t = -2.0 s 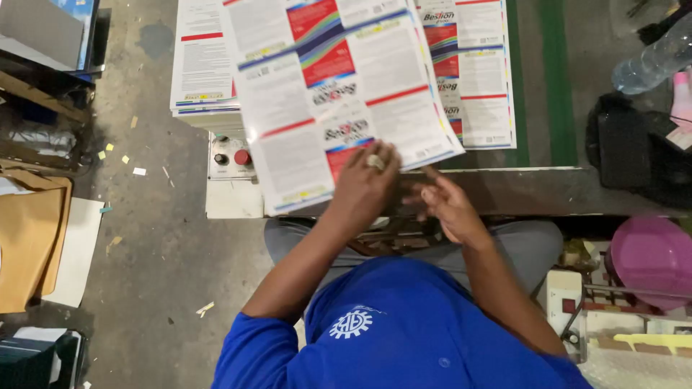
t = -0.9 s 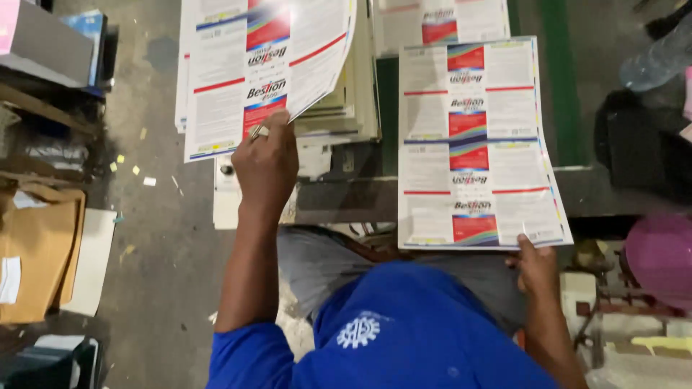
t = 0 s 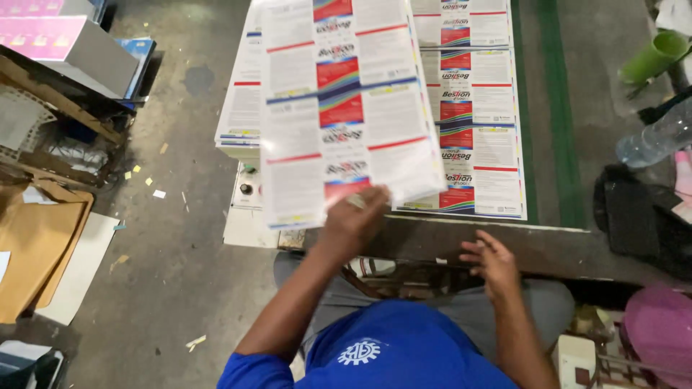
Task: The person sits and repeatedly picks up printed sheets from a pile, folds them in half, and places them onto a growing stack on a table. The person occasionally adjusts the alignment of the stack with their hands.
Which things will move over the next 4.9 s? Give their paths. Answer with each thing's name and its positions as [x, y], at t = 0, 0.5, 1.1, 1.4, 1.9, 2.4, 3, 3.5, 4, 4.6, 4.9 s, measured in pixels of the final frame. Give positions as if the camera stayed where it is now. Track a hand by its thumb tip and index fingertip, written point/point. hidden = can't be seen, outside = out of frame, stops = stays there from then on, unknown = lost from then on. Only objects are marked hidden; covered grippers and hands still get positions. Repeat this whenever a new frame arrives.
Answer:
printed label sheet: [339, 97] [418, 140] [476, 209] [466, 197] [465, 143] [481, 103] [481, 103] [481, 103] hidden hidden hidden
printed label sheet: [244, 76] [244, 76] [340, 81] [373, 90] [355, 89] [360, 107] [467, 166] [455, 188] [456, 158] [441, 154] [441, 154]
printed label sheet: hidden hidden hidden hidden hidden [262, 51] [310, 40] [311, 96] [309, 42] [321, 58] [346, 96]
left hand: [378, 214]/[385, 193] [370, 190]/[375, 170] [312, 155]/[318, 147] [335, 173]/[335, 164] [332, 172]/[333, 163] [434, 249]/[435, 222] [314, 147]/[307, 125] [311, 135]/[311, 129] [305, 130]/[307, 127] [349, 190]/[355, 158] [405, 245]/[411, 217]
right hand: [482, 244]/[481, 231] [502, 237]/[507, 221] [533, 304]/[536, 296] [515, 290]/[516, 284] [508, 232]/[505, 229] [456, 221]/[446, 215] [534, 268]/[539, 258] [512, 279]/[514, 273] [513, 214]/[512, 210] [428, 223]/[426, 203] [442, 212]/[438, 204]

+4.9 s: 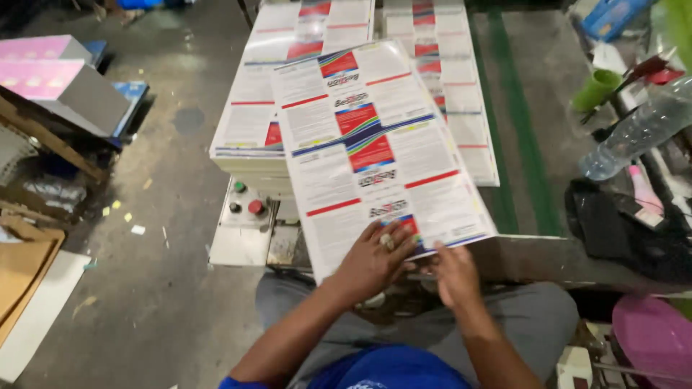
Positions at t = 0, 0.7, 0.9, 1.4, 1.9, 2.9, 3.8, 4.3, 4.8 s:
printed label sheet: [364, 134] [473, 221] [461, 225] [448, 184] [465, 148] [465, 148] hidden hidden hidden
printed label sheet: [265, 70] [328, 119] [330, 134] [328, 131] [359, 111] [445, 225] [441, 170] stops
printed label sheet: hidden hidden hidden hidden [271, 101] [315, 138] [337, 124] [390, 154] [458, 215]
printed label sheet: hidden hidden hidden hidden hidden hidden hidden [286, 129] [322, 126]
left hand: [408, 266]/[413, 240] [321, 180]/[324, 163] [325, 177]/[325, 171] [322, 176]/[323, 174] [388, 242]/[392, 226] [337, 196]/[340, 183] [333, 201]/[338, 186] [413, 264]/[408, 236] [326, 213]/[326, 186]
right hand: [437, 245]/[432, 238] [522, 338]/[522, 327] [513, 330]/[514, 320] [485, 255]/[482, 250] [430, 267]/[426, 251] [491, 334]/[492, 330] [457, 280]/[457, 273] [447, 264]/[447, 255] [503, 320]/[505, 315]

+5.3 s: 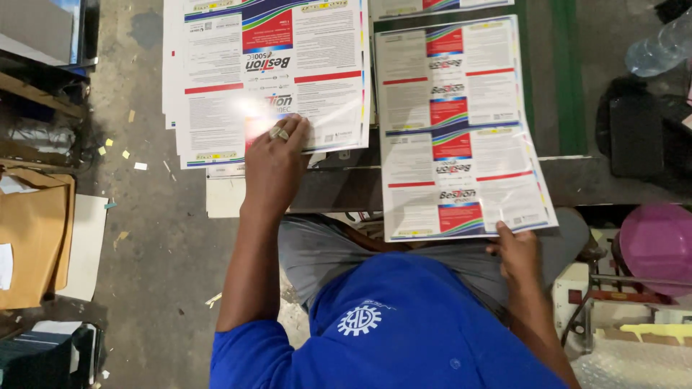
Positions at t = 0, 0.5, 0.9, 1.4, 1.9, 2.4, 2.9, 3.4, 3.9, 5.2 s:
printed label sheet: [451, 130] [448, 71] [503, 34] [503, 34] [503, 34] hidden hidden hidden hidden hidden
printed label sheet: [268, 38] [268, 13] [356, 27] [449, 82] [462, 143] [460, 101] [499, 52] [499, 52] hidden hidden
printed label sheet: hidden [345, 111] [345, 111] [255, 10] [280, 48] [292, 41] [320, 22] [397, 83] [471, 137] [499, 55]
printed label sheet: hidden hidden hidden hidden hidden [260, 71] [260, 71] [260, 71] [309, 47] [355, 58]
left hand: [307, 145]/[304, 121] [275, 133]/[280, 106] [406, 178]/[415, 150] [325, 149]/[304, 105] [324, 142]/[318, 125] [307, 133]/[309, 120] [394, 166]/[399, 141] [345, 161]/[338, 137] [301, 135]/[299, 114] [426, 194]/[425, 166]
right hand: [499, 224]/[498, 219] [493, 173]/[493, 164] [436, 184]/[430, 171] [510, 203]/[518, 183] [518, 238]/[524, 224] [496, 181]/[497, 177] [450, 184]/[445, 166] [497, 190]/[494, 183] [523, 232]/[523, 224] [444, 183]/[434, 172]

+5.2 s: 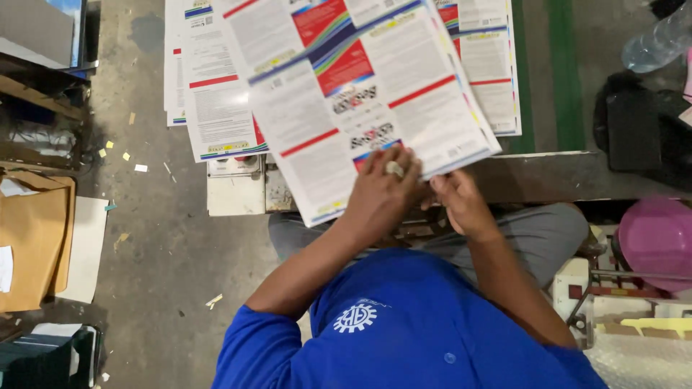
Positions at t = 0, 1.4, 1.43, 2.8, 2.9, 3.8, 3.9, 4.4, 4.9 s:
printed label sheet: [333, 45] [448, 117] [447, 114] hidden hidden hidden hidden hidden hidden
printed label sheet: [220, 76] [278, 50] [277, 49] [455, 90] [463, 104] [443, 98] [442, 87] [442, 87] hidden
printed label sheet: hidden [356, 138] [356, 138] [270, 44] [272, 46] [280, 61] [278, 53] [359, 40] [458, 95]
printed label sheet: hidden hidden hidden hidden hidden hidden hidden [214, 56] [256, 42]
left hand: [418, 188]/[416, 160] [300, 149]/[298, 129] [298, 147]/[297, 129] [319, 164]/[300, 119] [302, 153]/[296, 122] [294, 137]/[294, 122] [290, 139]/[291, 123] [418, 191]/[416, 164] [329, 138]/[287, 91]
right hand: [437, 178]/[428, 167] [492, 211]/[488, 206] [491, 206]/[487, 201] [530, 208]/[526, 203] [531, 218]/[529, 213] [496, 184]/[492, 181] [501, 187]/[497, 179] [448, 165]/[444, 149] [520, 208]/[520, 198]

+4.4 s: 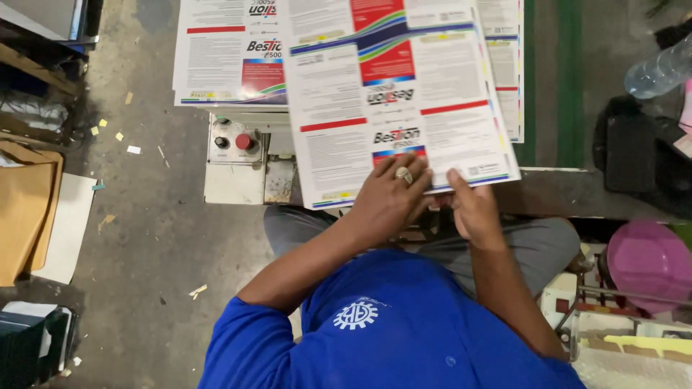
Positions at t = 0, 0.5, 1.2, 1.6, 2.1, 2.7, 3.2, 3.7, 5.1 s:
printed label sheet: [383, 38] [468, 104] [457, 133] [458, 101] [483, 55] [483, 55] [483, 55] hidden hidden
printed label sheet: [232, 38] [276, 29] [303, 48] [302, 43] [337, 33] [450, 91] [464, 143] [457, 107] hidden
printed label sheet: hidden hidden hidden hidden [215, 28] [215, 28] [284, 28] [303, 45] [474, 117]
left hand: [425, 194]/[425, 167] [338, 134]/[301, 82] [324, 128]/[326, 114] [324, 134]/[324, 121] [398, 180]/[403, 159] [329, 106]/[297, 60] [296, 99]/[299, 87] [322, 137]/[321, 122] [319, 115]/[298, 74]
right hand: [453, 172]/[450, 156] [516, 220]/[517, 211] [494, 226]/[492, 222] [491, 183]/[489, 177] [444, 195]/[440, 170] [519, 217]/[520, 208] [520, 243]/[521, 235] [501, 199]/[501, 190] [529, 232]/[530, 223]

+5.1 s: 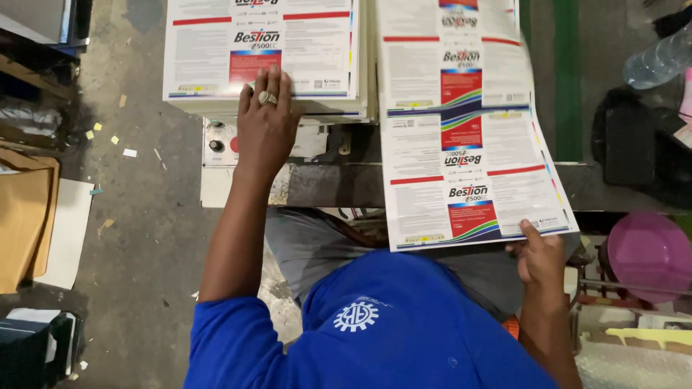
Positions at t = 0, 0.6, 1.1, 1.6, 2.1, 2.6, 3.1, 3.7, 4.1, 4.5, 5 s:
printed label sheet: [462, 110] [451, 127] [445, 64] [445, 64] [445, 64] [445, 64] hidden hidden hidden hidden hidden
printed label sheet: [257, 27] [283, 46] [288, 36] [344, 50] [461, 96] [458, 138] [450, 83] [485, 46] hidden hidden hidden
printed label sheet: hidden hidden [180, 39] [180, 39] [244, 27] [274, 40] [281, 46] [337, 52] [426, 81] [470, 130] [454, 113]
printed label sheet: hidden hidden hidden hidden hidden hidden hidden [198, 43] [198, 43] [264, 44] [273, 50]
left hand: [306, 113]/[282, 72] [299, 121]/[301, 111] [319, 149]/[319, 134] [422, 205]/[420, 174] [326, 110]/[290, 62] [291, 117]/[294, 102] [305, 132]/[305, 116] [419, 195]/[419, 163] [326, 107]/[300, 70] [293, 115]/[296, 100] [308, 140]/[304, 122]
right hand: [524, 222]/[526, 213] [503, 219]/[505, 210] [495, 177]/[500, 167] [451, 173]/[444, 167] [524, 215]/[525, 208] [518, 236]/[520, 227] [495, 171]/[494, 164] [440, 181]/[438, 162] [518, 195]/[519, 187] [534, 231]/[534, 224] [505, 199]/[504, 195]

